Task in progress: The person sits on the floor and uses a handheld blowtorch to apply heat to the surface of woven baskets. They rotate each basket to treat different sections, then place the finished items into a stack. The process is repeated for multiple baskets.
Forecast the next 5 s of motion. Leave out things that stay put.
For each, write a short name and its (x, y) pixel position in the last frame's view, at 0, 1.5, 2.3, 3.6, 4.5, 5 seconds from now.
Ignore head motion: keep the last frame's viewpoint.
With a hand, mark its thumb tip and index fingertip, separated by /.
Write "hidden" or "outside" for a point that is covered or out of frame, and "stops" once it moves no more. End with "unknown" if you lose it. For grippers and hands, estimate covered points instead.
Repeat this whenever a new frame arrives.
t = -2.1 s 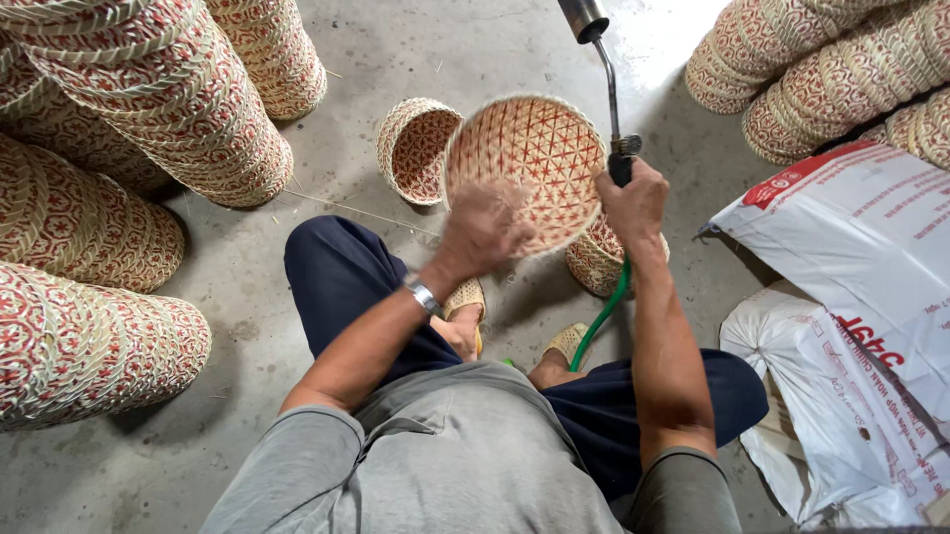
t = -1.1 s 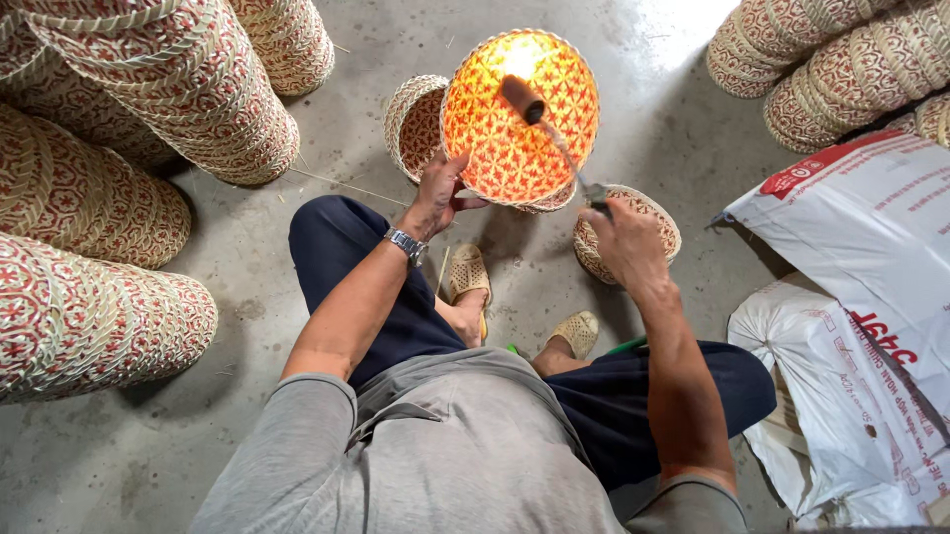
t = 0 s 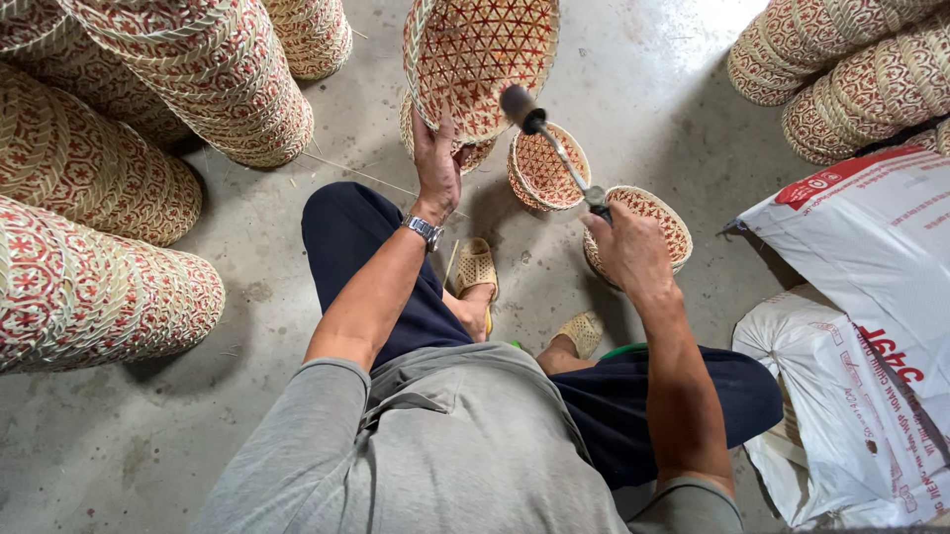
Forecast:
gas blowtorch with green hose: (574, 174) (623, 168) (610, 164) (641, 183) (617, 196) (627, 179)
red and cream woven basket: (481, 59) (471, 68) (510, 93) (462, 101) (475, 120) (475, 136)
left hand: (446, 116)/(429, 90) (416, 97)/(417, 85) (450, 75)/(449, 82) (440, 39)/(443, 14) (482, 93)/(480, 63) (447, 103)/(460, 93)
right hand: (583, 218)/(602, 225) (641, 210)/(647, 211) (624, 200)/(637, 205) (661, 226)/(665, 261) (641, 233)/(646, 260) (648, 216)/(648, 242)

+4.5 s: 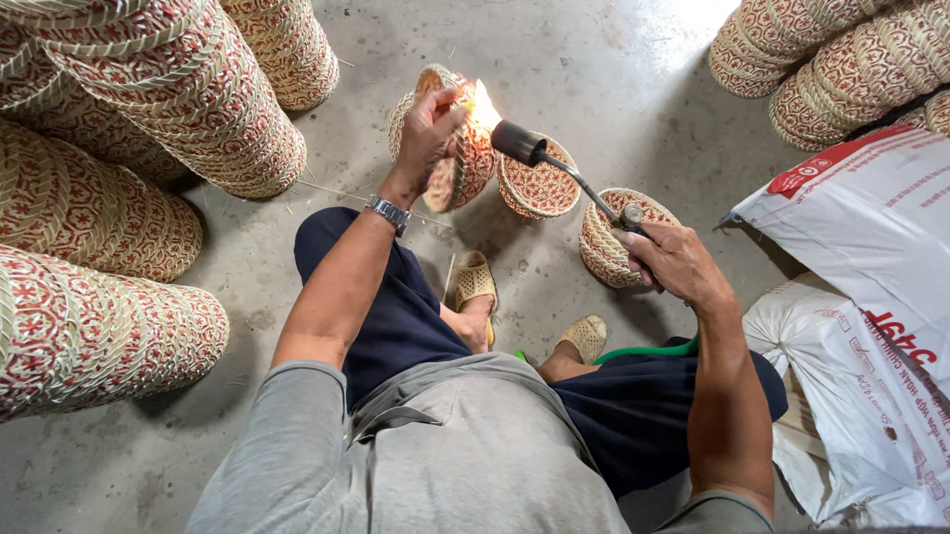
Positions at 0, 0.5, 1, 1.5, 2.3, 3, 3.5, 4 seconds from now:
gas blowtorch with green hose: (598, 200) (607, 183) (609, 188) (591, 211) (611, 172) (625, 171) (668, 156) (645, 134)
red and cream woven basket: (456, 141) (457, 156) (430, 113) (425, 100) (433, 102) (443, 104) (279, 89) outside
left hand: (459, 115)/(455, 86) (426, 127)/(438, 117) (346, 117)/(368, 101) (346, 114)/(372, 95) (381, 84)/(396, 83) (375, 98)/(392, 92) (217, 127)/(219, 93) outside
right hand: (625, 234)/(634, 260) (631, 217)/(634, 242) (638, 225)/(642, 251) (619, 240)/(632, 268) (635, 210)/(650, 237) (648, 208)/(661, 235) (674, 190)/(678, 221) (657, 174)/(665, 203)

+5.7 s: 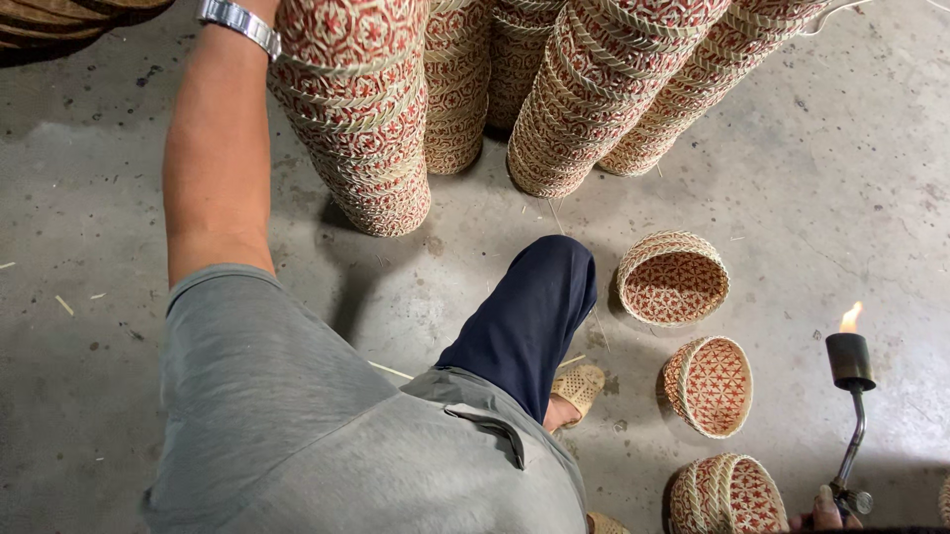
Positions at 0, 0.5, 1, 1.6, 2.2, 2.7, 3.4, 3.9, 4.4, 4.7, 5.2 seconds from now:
gas blowtorch with green hose: (853, 445) (861, 441) (897, 466) outside (935, 497) (855, 444) (782, 412) (782, 404) (811, 438) (832, 438) (847, 428)
red and cream woven basket: (710, 386) (710, 386) (710, 386) (710, 386) (716, 347) (754, 336) (778, 340) (777, 315) (773, 291) (770, 292) (750, 320)
right hand: (823, 474)/(806, 500) (821, 465)/(806, 489) (845, 504)/(826, 528) (892, 531)/outside (887, 511)/(875, 521) (835, 492)/(824, 502) (764, 451)/(771, 461) (769, 448)/(773, 455) (791, 478)/(784, 501) (812, 476)/(801, 502) (823, 462)/(814, 478)

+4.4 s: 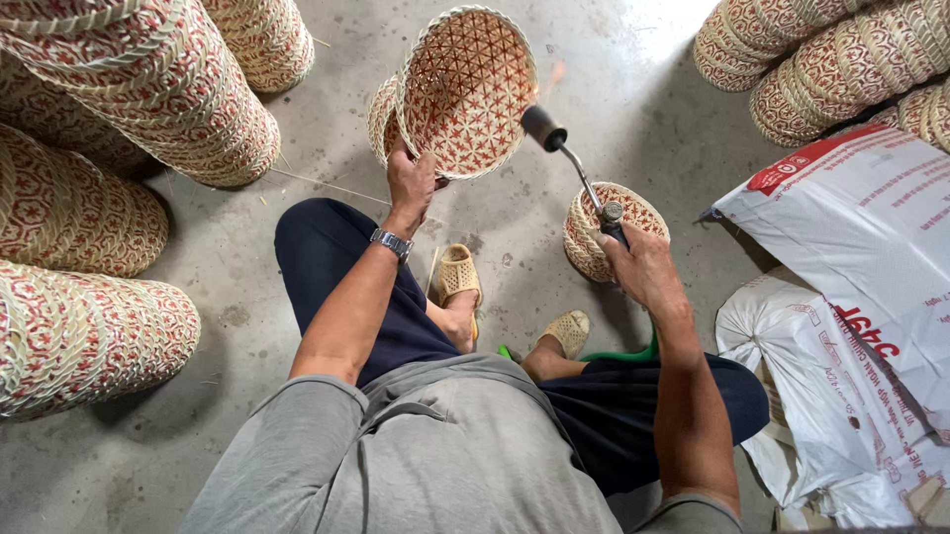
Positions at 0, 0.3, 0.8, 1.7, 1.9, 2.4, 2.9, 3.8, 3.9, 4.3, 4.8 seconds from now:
gas blowtorch with green hose: (588, 187) (595, 177) (593, 161) (564, 189) (601, 156) (644, 142) (629, 163) (563, 190) (546, 181) (578, 206) (544, 167)
red and cream woven basket: (468, 93) (466, 98) (483, 131) (484, 125) (496, 140) (545, 206) (520, 181) (487, 149) (487, 148) (460, 117) (481, 116)
left hand: (430, 148)/(425, 133) (416, 141)/(410, 123) (425, 148)/(422, 151) (449, 173)/(436, 153) (471, 199)/(456, 169) (470, 198)/(452, 174) (460, 193)/(461, 194) (453, 196)/(437, 172) (453, 195)/(437, 169) (428, 173)/(407, 146) (446, 180)/(434, 155)
right hand: (601, 234)/(615, 250) (606, 221)/(619, 245) (601, 205)/(610, 220) (581, 235)/(594, 241) (584, 212)/(603, 220) (613, 198)/(629, 212) (629, 212)/(629, 223) (575, 234)/(585, 233) (565, 230)/(574, 232) (593, 249)/(600, 269) (551, 211)/(565, 230)

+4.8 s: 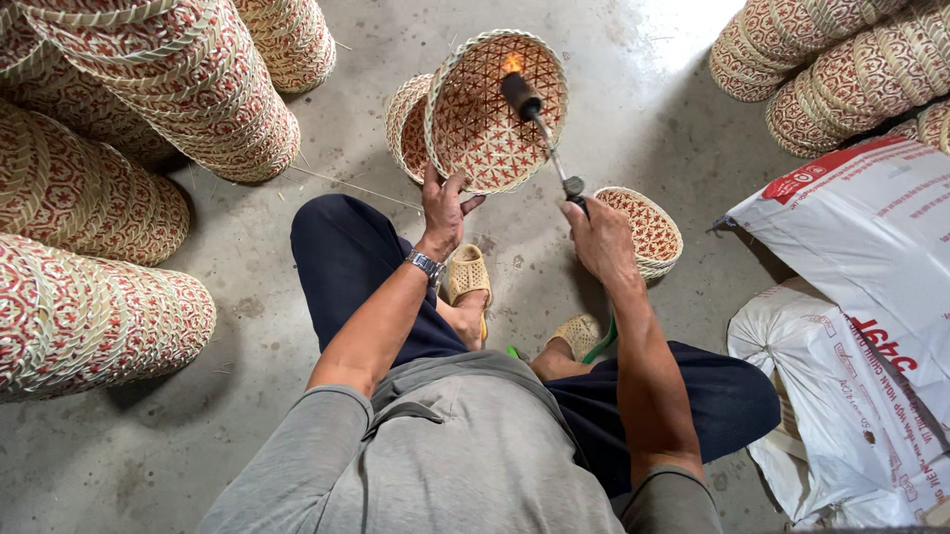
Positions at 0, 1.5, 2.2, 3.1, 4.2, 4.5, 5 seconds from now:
gas blowtorch with green hose: (557, 160) (567, 208) (613, 187) (611, 193) (596, 189) (609, 184) (614, 182)
red and cream woven basket: (496, 111) (460, 84) (466, 91) (459, 110) (469, 131) (460, 147) (445, 143)
left hand: (460, 173)/(448, 148) (422, 139)/(413, 124) (399, 78)/(393, 96) (406, 53)/(416, 51) (461, 121)/(469, 95) (432, 105)/(440, 106) (423, 96)/(427, 93)
right hand: (563, 205)/(576, 224) (594, 244)/(598, 267) (628, 232)/(628, 266) (637, 238)/(636, 270) (617, 229)/(618, 259) (632, 220)/(634, 251) (646, 221)/(643, 251)

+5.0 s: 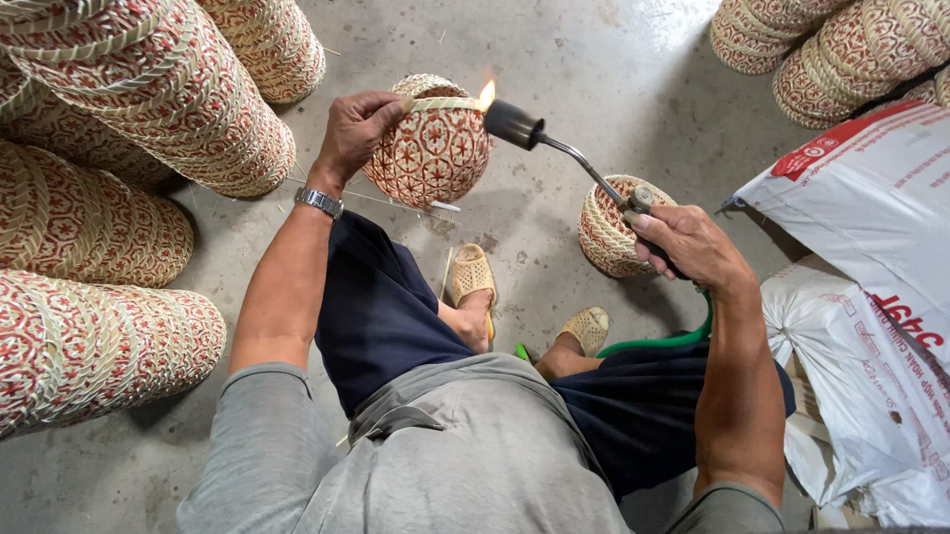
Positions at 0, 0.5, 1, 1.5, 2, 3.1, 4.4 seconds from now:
gas blowtorch with green hose: (601, 179) (607, 177) (606, 180) (615, 175) (583, 194) (620, 155) (568, 191)
red and cream woven basket: (429, 151) (421, 149) (424, 131) (424, 111) (423, 103) (437, 123) (441, 113)
left hand: (403, 106)/(408, 103) (398, 108)/(404, 103) (340, 96)/(357, 98) (330, 104)/(353, 97) (343, 124)/(369, 109) (356, 85)/(372, 88) (395, 117)/(406, 100)
right hand: (636, 217)/(635, 246) (637, 210)/(642, 242) (642, 219)/(646, 251) (645, 213)/(649, 246) (617, 234)/(620, 265) (655, 197)/(649, 226) (602, 224)/(620, 258)

